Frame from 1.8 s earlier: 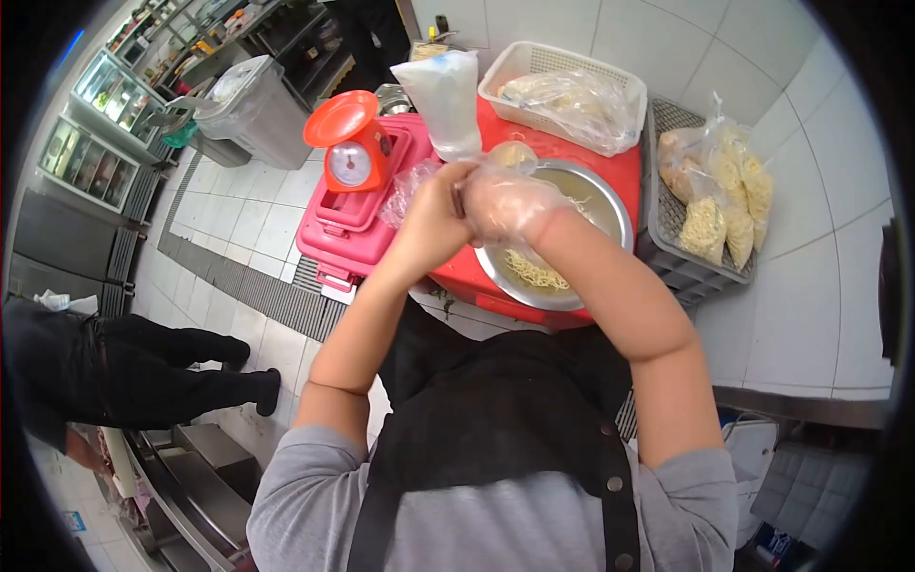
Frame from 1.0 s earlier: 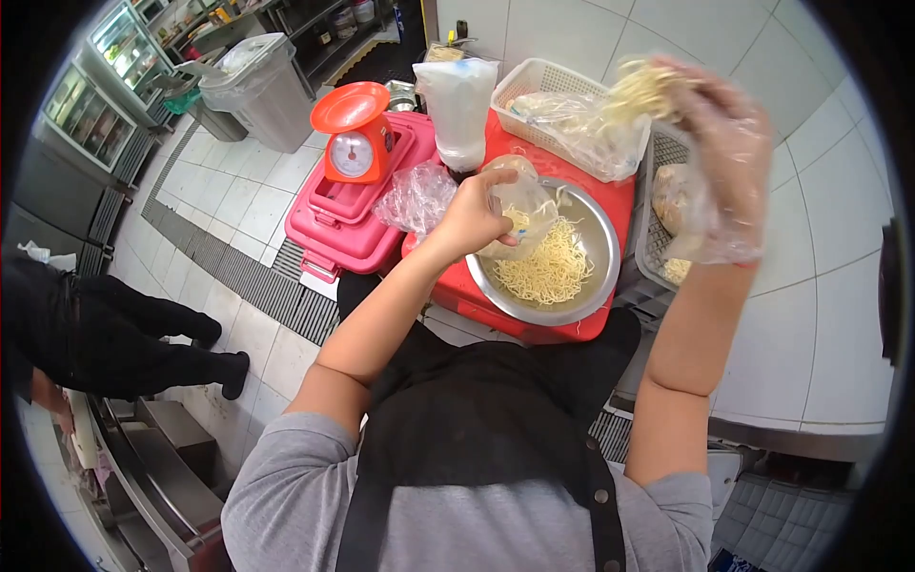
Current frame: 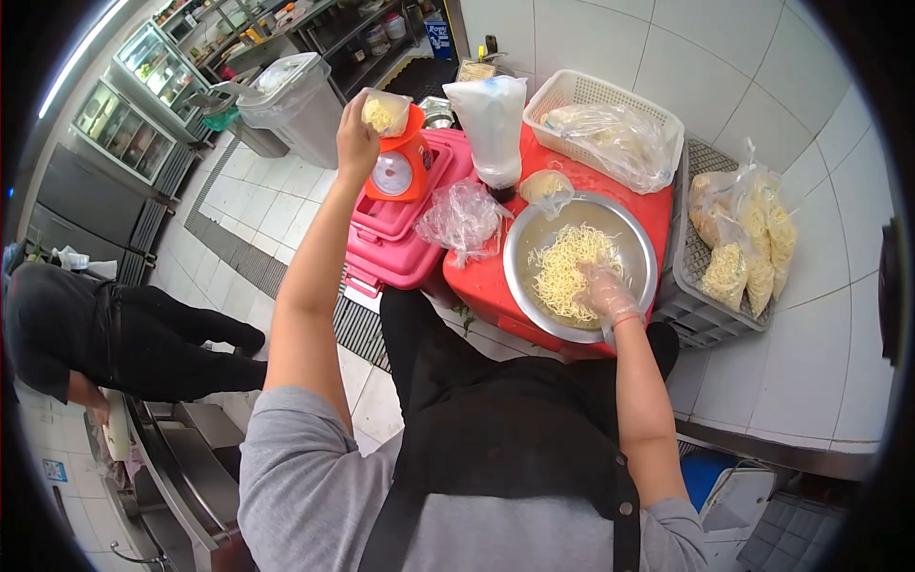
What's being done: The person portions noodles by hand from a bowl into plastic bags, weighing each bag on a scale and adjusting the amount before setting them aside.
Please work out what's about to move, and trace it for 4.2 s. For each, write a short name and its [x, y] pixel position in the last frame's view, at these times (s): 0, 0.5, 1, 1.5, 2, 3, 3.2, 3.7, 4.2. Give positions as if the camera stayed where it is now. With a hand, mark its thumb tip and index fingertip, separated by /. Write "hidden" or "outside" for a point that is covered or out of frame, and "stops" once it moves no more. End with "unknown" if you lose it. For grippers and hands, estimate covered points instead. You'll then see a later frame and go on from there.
small clear noodle portion bag: [383, 114] [380, 131] [380, 131] [400, 124] [519, 285] [556, 247] [550, 251] [520, 240] [559, 185]
loose yellow noodles: [575, 270] [571, 270] [571, 270] [567, 269] [592, 279] [592, 279] [592, 279] [581, 274] [574, 269]
left hand: [366, 123]/[370, 90] [374, 156]/[357, 129] [370, 157]/[363, 139] [380, 125]/[378, 86] [496, 267]/[517, 221] [535, 268]/[543, 211] [532, 264]/[537, 209] [497, 251]/[500, 183] [547, 173]/[550, 121]
right hand: [577, 299]/[579, 266] [577, 301]/[579, 265] [577, 301]/[580, 266] [583, 270]/[584, 238] [505, 265]/[503, 254] [641, 130]/[630, 119] [682, 142]/[674, 132] [597, 269]/[596, 239] [579, 301]/[581, 263]

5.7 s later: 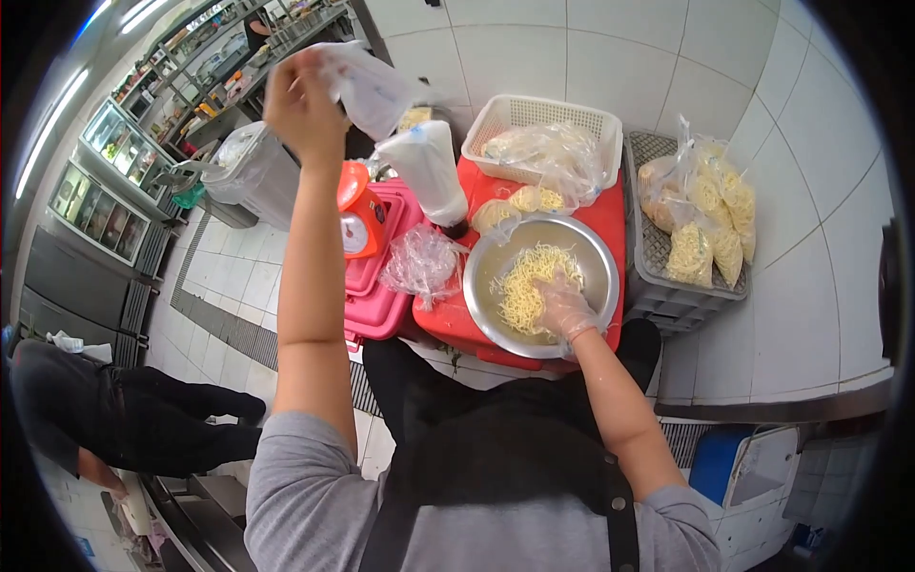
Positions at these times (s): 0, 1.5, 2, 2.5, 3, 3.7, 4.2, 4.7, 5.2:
small clear noodle portion bag: [372, 89] [441, 269] [468, 227] [482, 245] [488, 241] [531, 260] [526, 272] stops
loose yellow noodles: [536, 286] [539, 292] [548, 286] [561, 273] [545, 286] [527, 311] stops
left hand: [307, 54]/[316, 54] [473, 290]/[476, 265] [470, 273]/[476, 225] [520, 274]/[526, 243] [528, 285]/[532, 249] [521, 270]/[535, 227] [510, 267]/[521, 243] [508, 264]/[512, 232] [508, 266]/[515, 230]
right hand: [541, 320]/[533, 281] [554, 289]/[555, 257] [561, 275]/[561, 252] [592, 264]/[580, 233] [532, 276]/[526, 260] [586, 263]/[572, 263] [548, 255]/[557, 227] [552, 289]/[554, 285] [545, 266]/[550, 246]

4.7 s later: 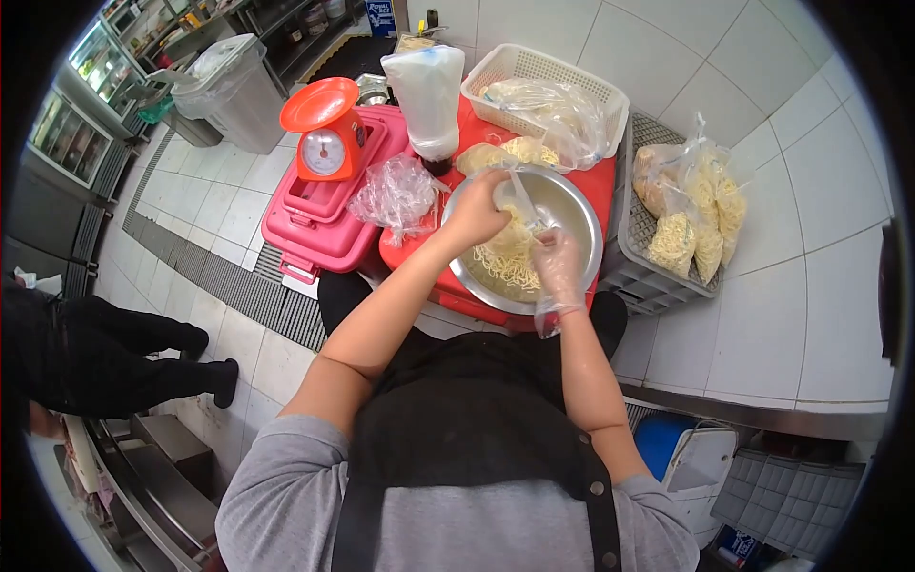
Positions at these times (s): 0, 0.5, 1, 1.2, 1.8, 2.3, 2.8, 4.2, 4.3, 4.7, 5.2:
small clear noodle portion bag: [513, 223] [512, 217] [514, 193] [439, 153] [312, 87] [315, 100] [313, 102] [515, 235] [516, 234] [515, 233] [387, 127]
loose yellow noodles: [509, 263] [509, 263] [509, 263] [510, 243] [500, 240] [498, 245] [508, 247] [530, 269] [530, 269] [530, 269] [507, 240]
left hand: [499, 209]/[509, 177] [500, 212]/[512, 177] [478, 184]/[522, 138] [386, 114]/[440, 76] [287, 72]/[304, 57] [289, 125]/[304, 111] [297, 115]/[302, 86] [511, 234]/[529, 195] [509, 236]/[529, 194] [503, 230]/[529, 201] [352, 94]/[375, 56]
right hand: [535, 245]/[538, 241] [541, 219]/[548, 200] [574, 188]/[592, 157] [525, 248]/[528, 201] [507, 264]/[500, 223] [509, 250]/[508, 232] [524, 234]/[527, 223] [532, 207]/[531, 192] [539, 196]/[533, 182] [617, 141]/[618, 126] [513, 285]/[514, 242]

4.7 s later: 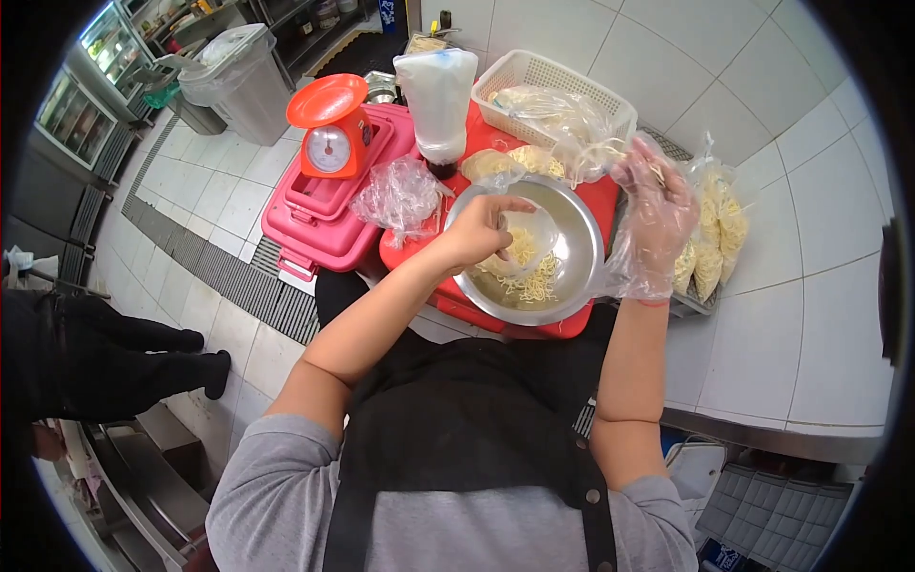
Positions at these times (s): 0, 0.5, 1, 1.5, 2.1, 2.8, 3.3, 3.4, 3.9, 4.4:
small clear noodle portion bag: [519, 243] [398, 129] [334, 79] [328, 100] [328, 98] [500, 223] [525, 255] [522, 252] [387, 131] [326, 85]
loose yellow noodles: [530, 280] [509, 249] [511, 248] [511, 249] [506, 254] [524, 290] stops
left hand: [507, 240]/[535, 212] [364, 94]/[389, 55] [302, 80]/[312, 53] [295, 143]/[290, 128] [310, 124]/[303, 94] [487, 219]/[502, 168] [514, 261]/[526, 217] [507, 262]/[522, 216] [350, 79]/[365, 42] [305, 91]/[312, 63]
right hand: [629, 159]/[630, 144] [512, 293]/[516, 251] [513, 295]/[512, 257] [514, 290]/[510, 260] [528, 255]/[526, 254] [632, 149]/[627, 135] [550, 234]/[542, 223] [574, 207]/[567, 198] [568, 255]/[569, 248] [541, 269]/[544, 264]

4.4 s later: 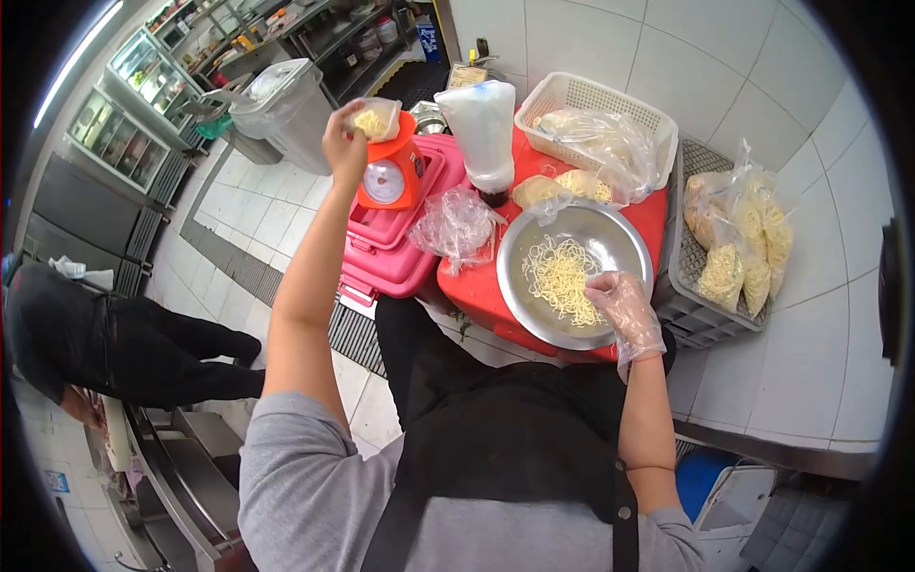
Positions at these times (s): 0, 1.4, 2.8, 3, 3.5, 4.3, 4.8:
small clear noodle portion bag: [375, 122] [414, 172] [636, 217] stops
large clear plastic bag: [603, 146] [603, 146] [587, 134] [566, 126] [586, 139] stops
block of yellow noodles: hidden hidden hidden [617, 131] [611, 146] [676, 147] [573, 271]
clear plastic noodle wrapper: hidden hidden hidden [617, 129] [611, 143] [679, 137] [574, 260]
left hand: [354, 129]/[358, 102] [415, 149]/[425, 111] [545, 296]/[553, 281] [552, 281]/[561, 270] [529, 270]/[536, 261] [540, 262]/[538, 237] [570, 275]/[557, 249]
right hand: [589, 293]/[593, 288] [557, 292]/[567, 239] [601, 141]/[617, 115] [562, 148]/[563, 143] [614, 129]/[619, 117] [687, 152]/[688, 138] [579, 275]/[585, 243]

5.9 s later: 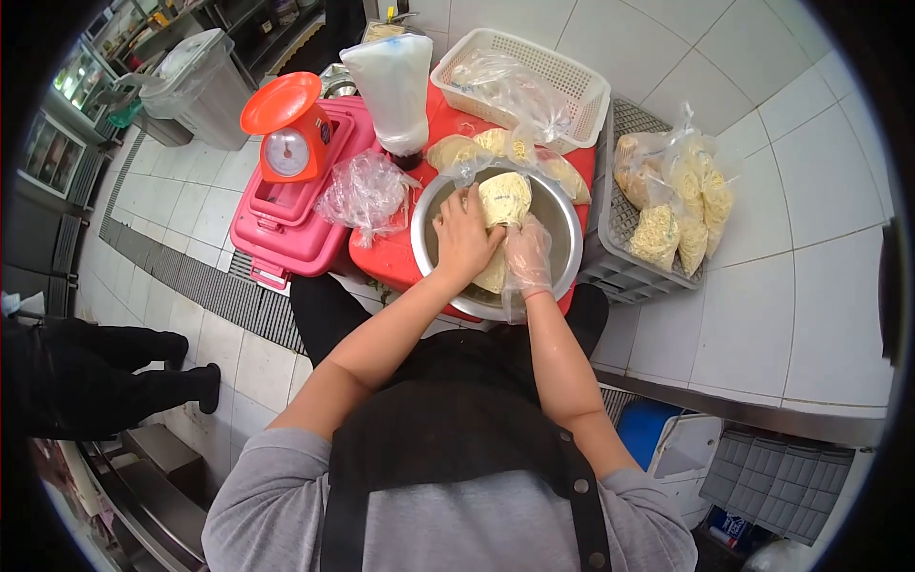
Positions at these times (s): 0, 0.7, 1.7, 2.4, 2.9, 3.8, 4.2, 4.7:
block of yellow noodles: [500, 222] [492, 227] [498, 243] [492, 255] [485, 262] [450, 239] [504, 213] [489, 235]
clear plastic noodle wrapper: [503, 204] [494, 217] [499, 222] [502, 228] [519, 193] [372, 192] stops
left hand: [499, 231]/[473, 188] [438, 243]/[447, 205] [476, 180]/[473, 202] [487, 207]/[492, 220] [516, 184]/[522, 179] [376, 200]/[378, 180] [345, 228]/[341, 199] [408, 240]/[406, 215]
right hand: [513, 224]/[516, 220] [535, 212]/[534, 185] [525, 220]/[524, 219] [525, 235]/[526, 238] [546, 194]/[544, 191] [457, 272]/[468, 214] [521, 229]/[522, 211] [506, 260]/[514, 203]

